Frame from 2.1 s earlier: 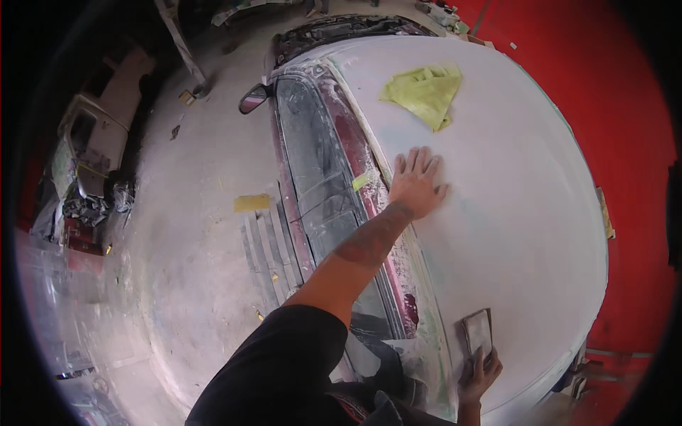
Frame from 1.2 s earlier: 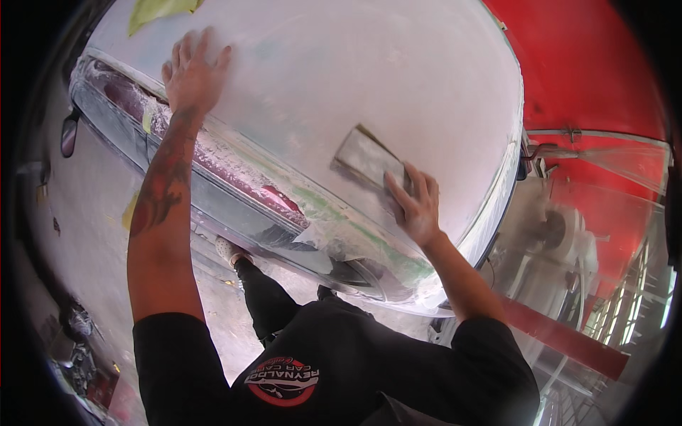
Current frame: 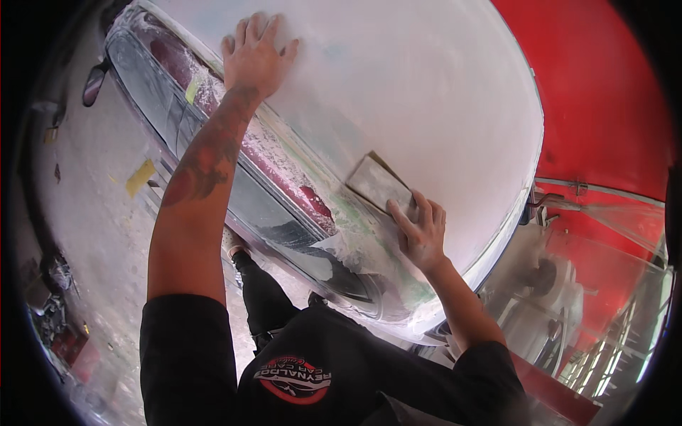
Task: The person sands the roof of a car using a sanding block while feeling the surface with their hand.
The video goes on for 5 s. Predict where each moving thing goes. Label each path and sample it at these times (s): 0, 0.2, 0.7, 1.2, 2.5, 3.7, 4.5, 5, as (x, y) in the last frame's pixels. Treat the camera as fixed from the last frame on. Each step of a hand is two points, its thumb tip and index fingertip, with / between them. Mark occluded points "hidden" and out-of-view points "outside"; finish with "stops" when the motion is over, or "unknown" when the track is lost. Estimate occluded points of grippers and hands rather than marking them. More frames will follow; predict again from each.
sanding block: (386, 191) (379, 58) (387, 43) (439, 69) (451, 167) (450, 176) (498, 93) (509, 92)
left hand: (294, 43)/(279, 15) (303, 40)/(286, 13) (305, 41)/(289, 13) (311, 42)/(292, 15) unknown
right hand: (402, 216)/(390, 194) (396, 112)/(384, 83) (401, 91)/(391, 64) (441, 113)/(436, 87) (452, 199)/(459, 179) (458, 199)/(463, 178) (491, 120)/(499, 105) (504, 116)/(510, 101)

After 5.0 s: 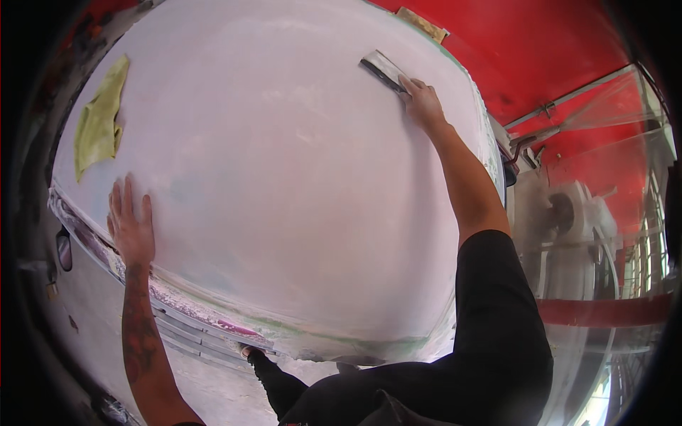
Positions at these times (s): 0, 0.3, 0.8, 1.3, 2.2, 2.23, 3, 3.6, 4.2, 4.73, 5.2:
sanding block: (390, 76) (378, 171) (367, 250) (335, 196) (313, 104) (313, 104) (316, 162) (299, 213) (275, 255) (298, 230) (323, 153)
right hand: (400, 105)/(397, 84) (400, 187)/(390, 163) (397, 250)/(377, 230) (368, 220)/(343, 198) (336, 122)/(326, 100) (336, 122)/(327, 101) (338, 197)/(328, 167) (327, 240)/(309, 216) (299, 261)/(270, 244) (325, 255)/(299, 233) (346, 182)/(331, 156)

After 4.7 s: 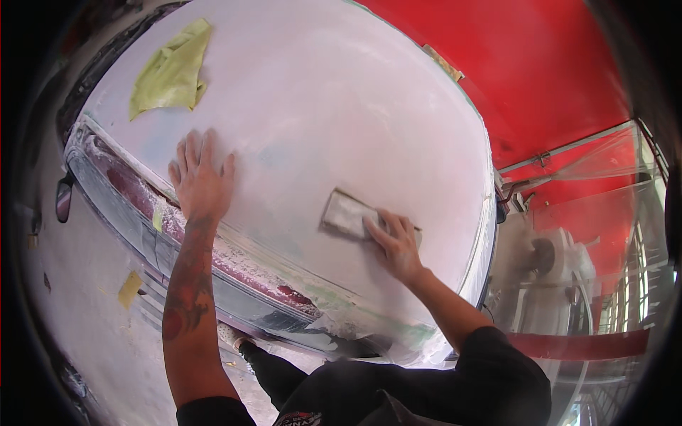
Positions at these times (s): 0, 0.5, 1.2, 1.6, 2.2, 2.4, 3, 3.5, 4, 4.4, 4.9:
sanding block: (361, 219) (389, 164) (402, 280) (404, 260) (402, 264) (421, 229) (443, 162) (437, 148) (433, 183) (421, 154) (405, 131)
right hand: (377, 245)/(365, 221) (400, 191)/(396, 168) (409, 283)/(406, 264) (409, 273)/(411, 254) (403, 280)/(407, 261) (424, 245)/(428, 226) (440, 181)/(446, 164) (439, 167)/(444, 148) (443, 196)/(439, 174) (430, 171)/(427, 150) (416, 153)/(411, 132)

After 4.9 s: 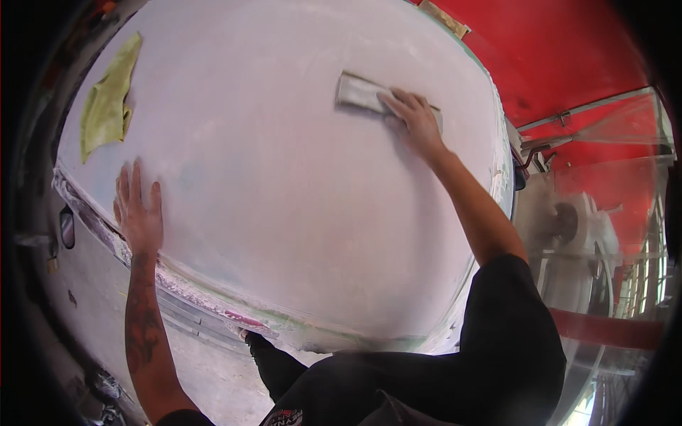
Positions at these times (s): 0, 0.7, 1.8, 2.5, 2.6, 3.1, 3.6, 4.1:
sanding block: (378, 99) (352, 177) (268, 141) (317, 273) (312, 186) (355, 274) (369, 285) (393, 239)
right hand: (397, 125)/(386, 99) (378, 195)/(351, 171) (294, 167)/(272, 143) (332, 264)/(318, 240) (333, 218)/(323, 190) (370, 289)/(364, 269) (382, 296)/(383, 276) (399, 266)/(403, 244)

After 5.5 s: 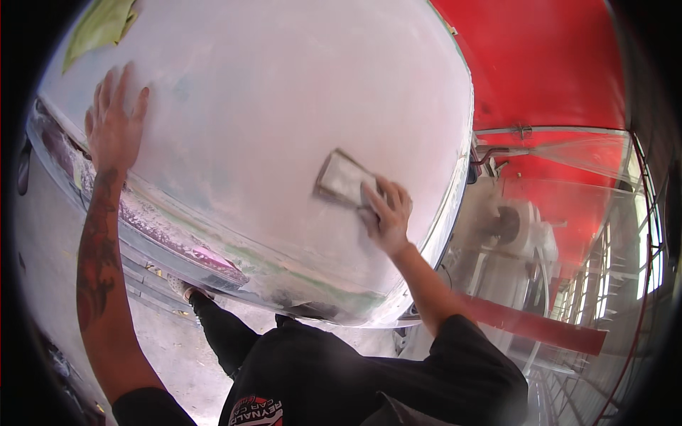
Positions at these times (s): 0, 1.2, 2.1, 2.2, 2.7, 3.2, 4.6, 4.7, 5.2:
sanding block: (354, 184) (356, 119) (355, 54) (333, 137) (316, 59) (319, 29) (425, 150) (423, 153) (440, 140)
right hand: (364, 211)/(365, 185) (364, 148)/(365, 122) (359, 80)/(362, 58) (348, 167)/(339, 139) (326, 84)/(323, 58) (319, 55)/(322, 33) (411, 177)/(424, 163) (409, 178)/(423, 164) (427, 164)/(440, 153)

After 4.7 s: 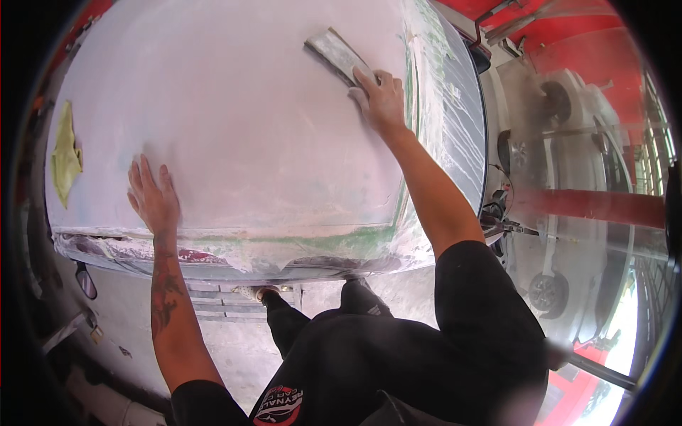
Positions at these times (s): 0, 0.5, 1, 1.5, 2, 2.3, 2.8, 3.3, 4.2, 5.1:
sanding block: (346, 62) (363, 38) (370, 49) (365, 68) (359, 93) (392, 43) (386, 26) (365, 16) (285, 129) (334, 10)
left hand: (162, 168)/(141, 155) (160, 174)/(139, 160) (159, 177)/(138, 162) (159, 182)/(139, 166) unknown
right hand: (351, 93)/(355, 71) (369, 68)/(375, 49) (375, 77)/(384, 59) (371, 104)/(379, 81) (367, 134)/(373, 107) (383, 62)/(395, 52) (386, 49)/(394, 35) (377, 39)/(378, 22) (322, 161)/(305, 136) (350, 33)/(350, 17)

